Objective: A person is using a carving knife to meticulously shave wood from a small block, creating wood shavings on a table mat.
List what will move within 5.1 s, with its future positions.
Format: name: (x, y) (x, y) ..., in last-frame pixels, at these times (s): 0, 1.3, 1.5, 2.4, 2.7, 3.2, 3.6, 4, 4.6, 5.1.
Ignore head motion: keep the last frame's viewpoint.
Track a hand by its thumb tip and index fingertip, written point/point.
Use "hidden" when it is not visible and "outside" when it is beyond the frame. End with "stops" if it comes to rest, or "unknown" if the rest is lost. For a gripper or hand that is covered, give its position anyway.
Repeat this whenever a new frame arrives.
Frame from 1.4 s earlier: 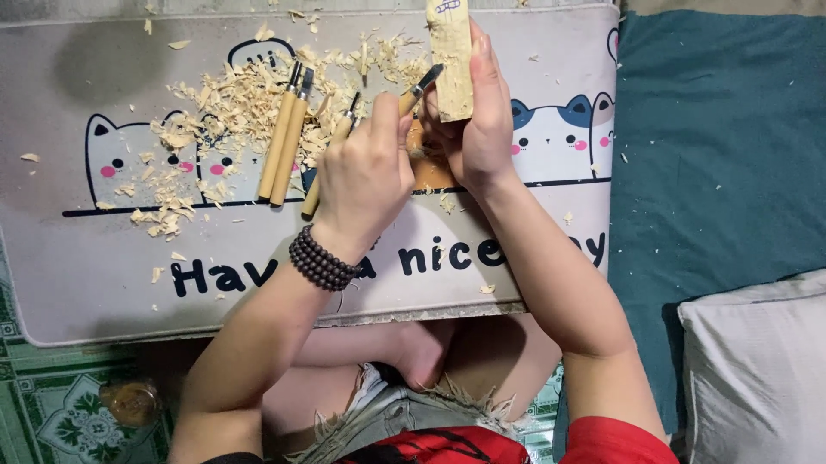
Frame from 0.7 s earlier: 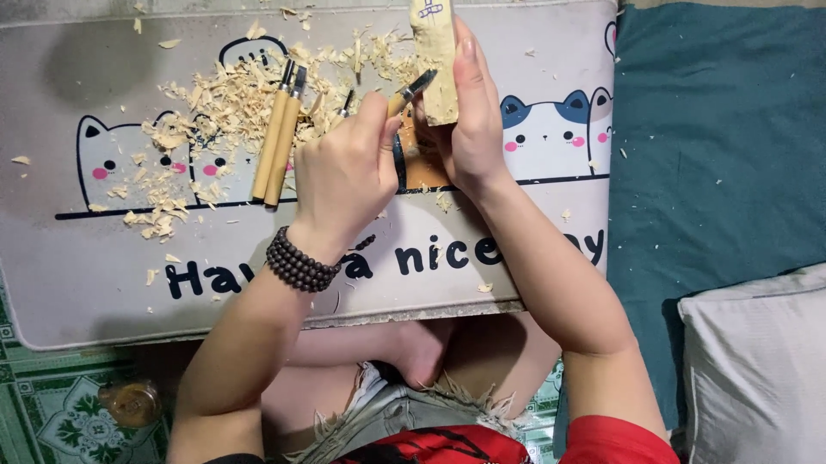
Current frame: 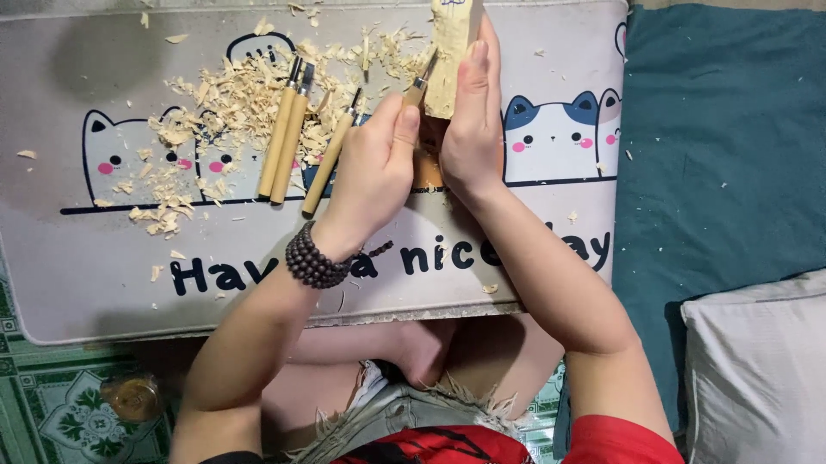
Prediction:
small wooden block: (452, 58) (413, 63) (422, 58) (388, 73) (374, 79) (382, 87) (388, 97) (393, 102) (396, 103) (408, 90)
wood-handled carving knife with pointed blade: (416, 93) (362, 74) (347, 74) (293, 78) (306, 85) (314, 74) (325, 79) (329, 81) (331, 81) (337, 57)
left hand: (410, 114)/(412, 131) (375, 81)/(378, 83) (367, 75)/(368, 88) (346, 82)/(328, 29) (373, 85)/(325, 21) (351, 78)/(344, 33) (353, 79)/(356, 39) (361, 80)/(362, 49) (362, 81)/(361, 54) (338, 79)/(360, 67)
right hand: (477, 60)/(466, 3) (442, 67)/(423, 12) (456, 48)/(420, 7) (401, 113)/(403, 54) (388, 125)/(386, 70) (396, 129)/(385, 85) (399, 135)/(384, 78) (403, 136)/(382, 74) (404, 135)/(383, 73) (411, 128)/(397, 46)

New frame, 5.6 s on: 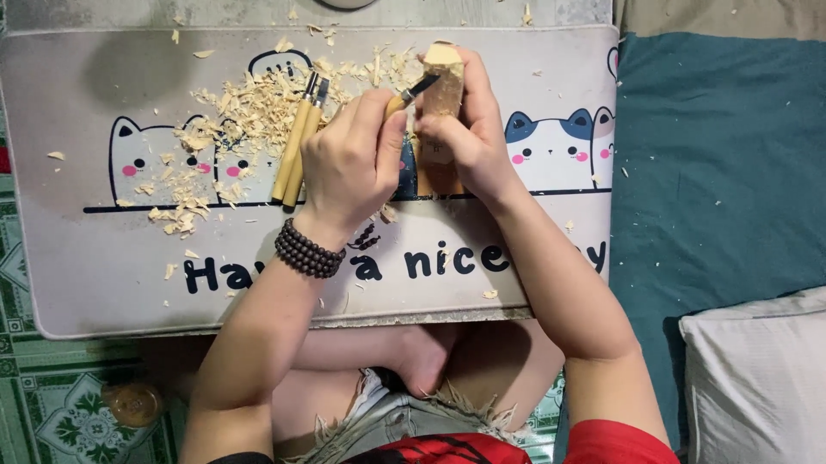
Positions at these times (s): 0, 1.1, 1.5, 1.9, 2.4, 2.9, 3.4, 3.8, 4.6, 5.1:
small wooden block: (441, 93) (445, 97) (451, 95) (445, 95) (443, 94) (414, 119) (407, 132) (405, 134) (408, 145) (410, 142)
wood-handled carving knife with pointed blade: (400, 102) (407, 99) (418, 85) (410, 101) (403, 99) (266, 117) (297, 138) stops
wood-handled flat chisel: (303, 152) (303, 152) (303, 152) (303, 152) (303, 152) (303, 152) (303, 152) (309, 144) hidden (495, 208)
left hand: (395, 110)/(395, 95) (399, 111)/(391, 108) (403, 101)/(396, 98) (401, 111)/(396, 114) (394, 106)/(387, 110) (275, 126)/(265, 103) (305, 146)/(276, 119) (306, 171)/(286, 162) (359, 152)/(322, 130) (413, 160)/(385, 145)
right hand: (428, 124)/(427, 55) (410, 94)/(423, 91) (420, 86)/(422, 98) (417, 93)/(425, 85) (416, 95)/(434, 76) (419, 132)/(405, 103) (425, 127)/(395, 108) (407, 119)/(399, 111) stops

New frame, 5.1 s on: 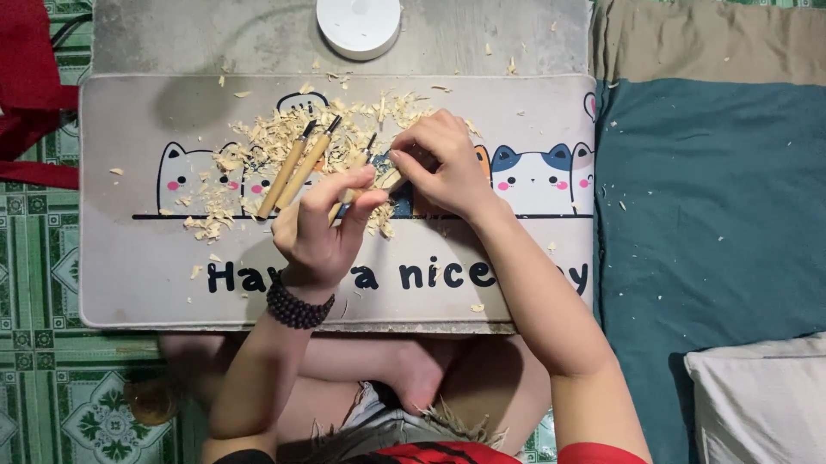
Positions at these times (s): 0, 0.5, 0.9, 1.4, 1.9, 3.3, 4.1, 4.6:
wood-handled flat chisel: (348, 196) (366, 191) (377, 187) (373, 158) (339, 125) (346, 123) (344, 146) (339, 151)
left hand: (385, 186)/(362, 173) (409, 202)/(386, 188) (406, 159)/(399, 175) (398, 152)/(376, 149) (356, 135)/(353, 126) (394, 151)/(374, 119) (393, 170)/(372, 153) (393, 165)/(372, 152)

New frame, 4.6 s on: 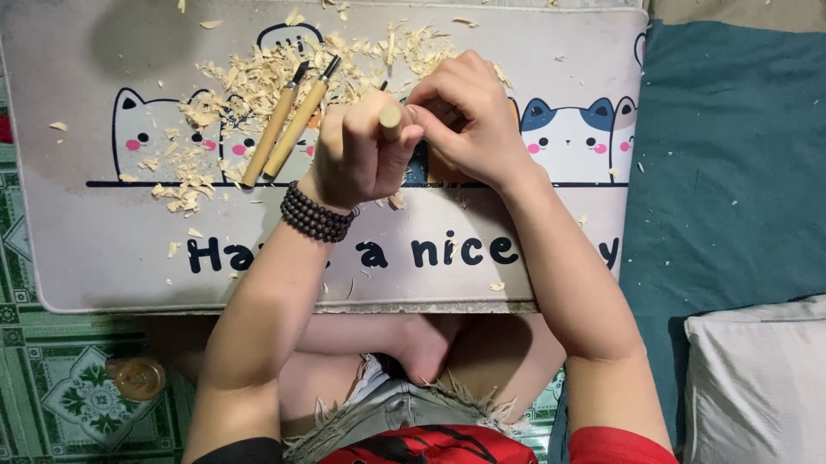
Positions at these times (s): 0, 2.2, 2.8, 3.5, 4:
wood-handled carving knife with pointed blade: (272, 129) (394, 122) (393, 137) (464, 99) (470, 98)
wood-handled flat chisel: (390, 122) (408, 122) (403, 120) (373, 141) (402, 135)
left hand: (421, 126)/(398, 110) (427, 130)/(412, 110) (427, 130)/(411, 111) (406, 143)/(384, 128) (428, 151)/(410, 139)
right hand: (409, 113)/(416, 111) outside/(562, 19) outside/(523, 92) (430, 100)/(445, 85) (429, 103)/(445, 92)

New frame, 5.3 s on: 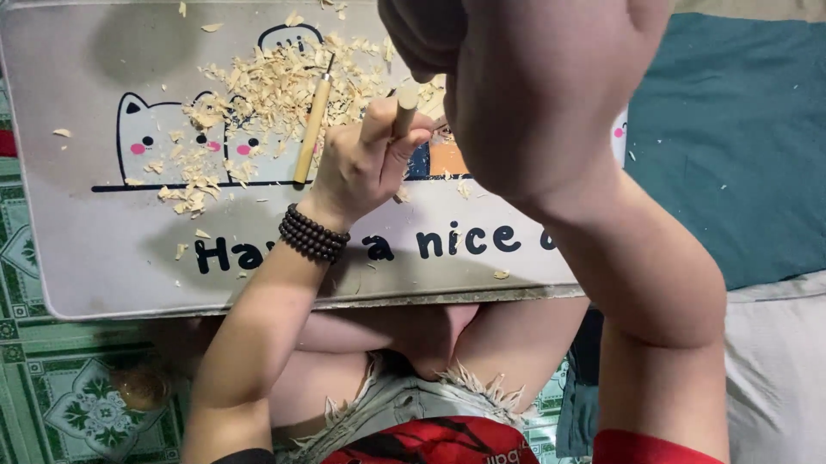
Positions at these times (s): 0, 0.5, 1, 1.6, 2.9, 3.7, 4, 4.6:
wood-handled carving knife with pointed blade: hidden hidden hidden hidden (508, 84) (598, 56) (615, 56) hidden
wood-handled flat chisel: (404, 112) (399, 116) (365, 131) hidden (376, 132) (391, 130) hidden hidden
left hand: (424, 129)/(412, 115) (427, 126)/(412, 117) (404, 133)/(394, 105) (412, 144)/(398, 92) (416, 140)/(405, 130) (425, 138)/(405, 127) (419, 142)/(407, 143) (414, 137)/(410, 121)

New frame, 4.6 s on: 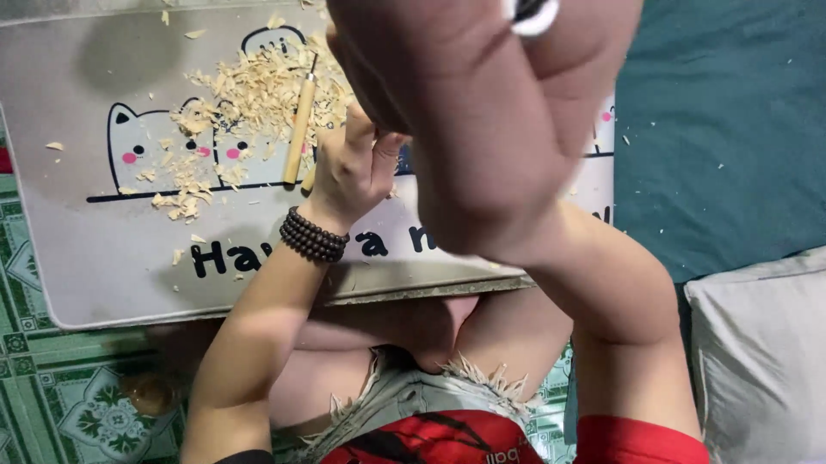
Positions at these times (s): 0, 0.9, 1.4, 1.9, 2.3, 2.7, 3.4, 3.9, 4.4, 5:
small wooden block: hidden hidden hidden hidden (423, 134) (418, 99) (366, 94) (449, 114) (452, 108) (454, 103)
wood-handled carving knife with pointed blade: hidden hidden hidden hidden (450, 114) (462, 122) (402, 172) stops
wood-handled flat chisel: hidden hidden hidden hidden (349, 90) (242, 98) (291, 104) (354, 81) (433, 119) (436, 120)
left hand: (396, 132)/(391, 116) (393, 142)/(383, 111) (390, 148)/(382, 121) (390, 136)/(386, 87) (383, 118)/(378, 108) (298, 96)/(295, 81) (345, 103)/(305, 94) (365, 146)/(378, 100) (415, 159)/(426, 103) (423, 158)/(440, 102)
right hand: (342, 36)/(344, 18) (345, 66)/(359, 46) (307, 75)/(306, 27) outside/(364, 69) (424, 135)/(441, 96) (423, 136)/(436, 116) (395, 147)/(405, 78) (435, 121)/(439, 64) (425, 138)/(441, 53) (429, 129)/(454, 47)

